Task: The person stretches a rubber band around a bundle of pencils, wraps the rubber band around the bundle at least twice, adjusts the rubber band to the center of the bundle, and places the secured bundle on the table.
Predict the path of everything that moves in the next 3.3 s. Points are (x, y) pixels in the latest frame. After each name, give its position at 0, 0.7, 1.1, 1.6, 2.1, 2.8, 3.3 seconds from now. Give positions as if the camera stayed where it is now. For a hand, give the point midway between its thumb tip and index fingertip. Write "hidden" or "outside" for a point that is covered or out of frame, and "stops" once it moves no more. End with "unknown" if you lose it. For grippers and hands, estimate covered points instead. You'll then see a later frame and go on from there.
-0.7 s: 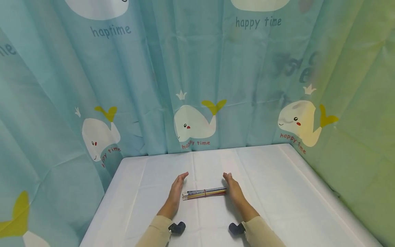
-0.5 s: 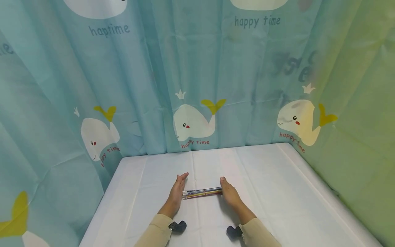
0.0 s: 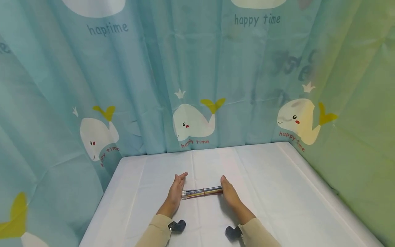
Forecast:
left hand: (182, 175) (180, 177) (184, 178) (184, 176) (193, 194) (190, 196) (190, 192)
right hand: (223, 177) (228, 172) (219, 176) (218, 181) (214, 191) stops

